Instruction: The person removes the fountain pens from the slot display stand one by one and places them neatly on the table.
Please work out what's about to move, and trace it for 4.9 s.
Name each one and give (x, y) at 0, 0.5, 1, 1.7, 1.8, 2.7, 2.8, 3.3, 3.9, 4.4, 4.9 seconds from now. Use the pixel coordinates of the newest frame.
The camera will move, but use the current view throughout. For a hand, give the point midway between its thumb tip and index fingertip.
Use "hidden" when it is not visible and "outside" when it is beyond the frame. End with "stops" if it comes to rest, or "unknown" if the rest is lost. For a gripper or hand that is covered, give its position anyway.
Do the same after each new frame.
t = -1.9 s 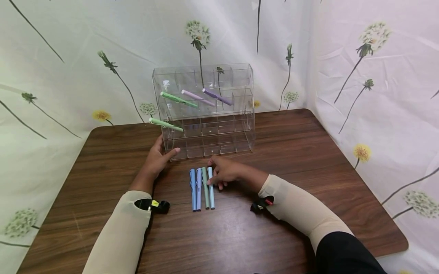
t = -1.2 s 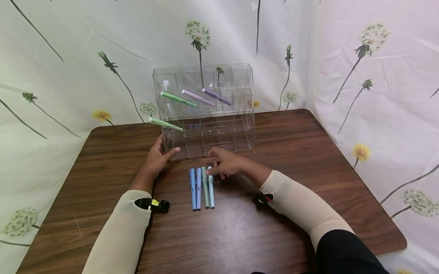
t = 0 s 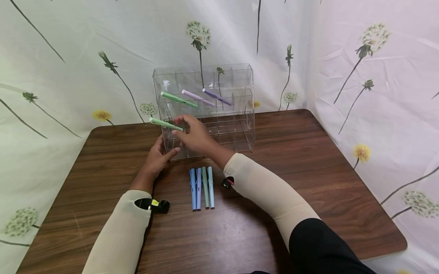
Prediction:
light green fountain pen: (166, 125) (166, 125) (166, 125) (166, 123) (167, 123) (168, 114) (167, 114) (179, 128) (201, 149) (211, 164) (217, 176)
right hand: (164, 126) (159, 123) (155, 124) (154, 123) (155, 123) (157, 114) (156, 115) (167, 128) (189, 147) (200, 149) (203, 162)

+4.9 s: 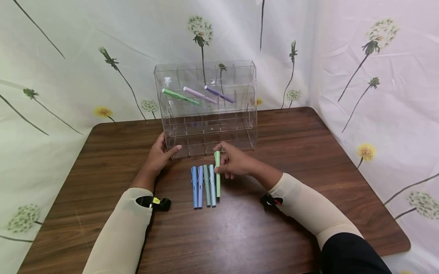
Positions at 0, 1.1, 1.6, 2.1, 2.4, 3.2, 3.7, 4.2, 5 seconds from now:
light green fountain pen: (218, 174) (219, 183) stops
right hand: (205, 161) (206, 171) (206, 172) (205, 172) (205, 172) (208, 160) (207, 144) (210, 112) (209, 94)

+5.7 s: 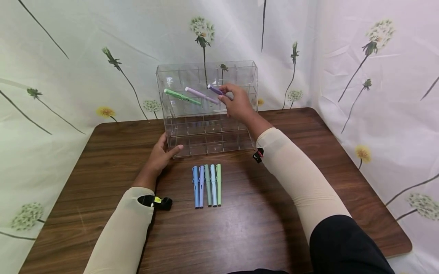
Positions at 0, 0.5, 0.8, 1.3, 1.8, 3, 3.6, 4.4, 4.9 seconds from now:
dark purple fountain pen: (221, 93) (220, 83) (219, 79) (220, 96) (223, 120) (228, 167) (228, 174) (228, 179) (228, 180)
right hand: (209, 93) (209, 84) (206, 80) (208, 98) (210, 115) (215, 154) (215, 164) (216, 169) (215, 170)

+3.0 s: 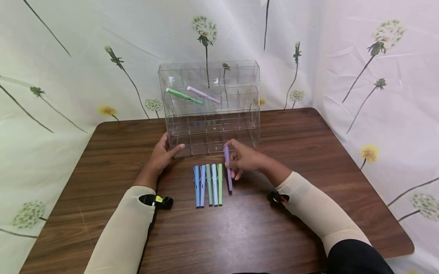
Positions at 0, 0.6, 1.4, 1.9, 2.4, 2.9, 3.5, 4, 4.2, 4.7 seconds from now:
dark purple fountain pen: (228, 169) (228, 176) (228, 181) stops
right hand: (215, 156) (215, 165) (216, 171) (215, 171) (214, 170) (215, 170) (214, 157) (207, 136) (204, 122) (197, 96)

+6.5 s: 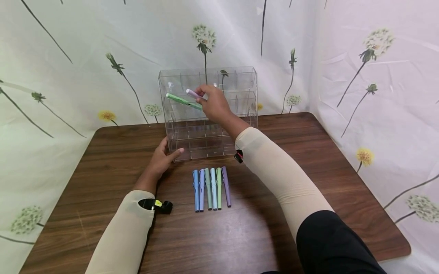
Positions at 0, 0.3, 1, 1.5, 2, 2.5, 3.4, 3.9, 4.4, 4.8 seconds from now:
pale lilac fountain pen: (200, 97) (199, 93) (200, 81) (208, 91) (218, 123) (228, 158) (235, 177) (235, 182) stops
right hand: (187, 98) (185, 94) (191, 72) (200, 77) (209, 109) (216, 144) (222, 166) (221, 170) (222, 174) (221, 175)

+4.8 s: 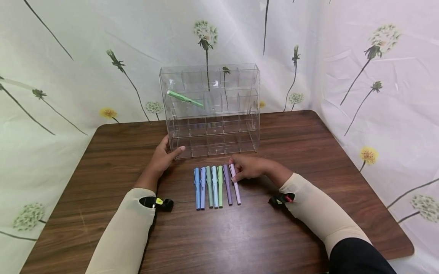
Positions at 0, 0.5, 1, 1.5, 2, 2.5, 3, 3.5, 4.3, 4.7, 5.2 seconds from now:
bright green fountain pen: (185, 98) (185, 98) (185, 98) (185, 98) (185, 98) (185, 98) (185, 99) (185, 98) (183, 88) (190, 82) (206, 105)
right hand: (222, 173) (220, 172) (219, 168) (216, 161) (203, 140) (183, 106) (173, 98) (172, 98) (170, 88) (177, 86) (193, 100)

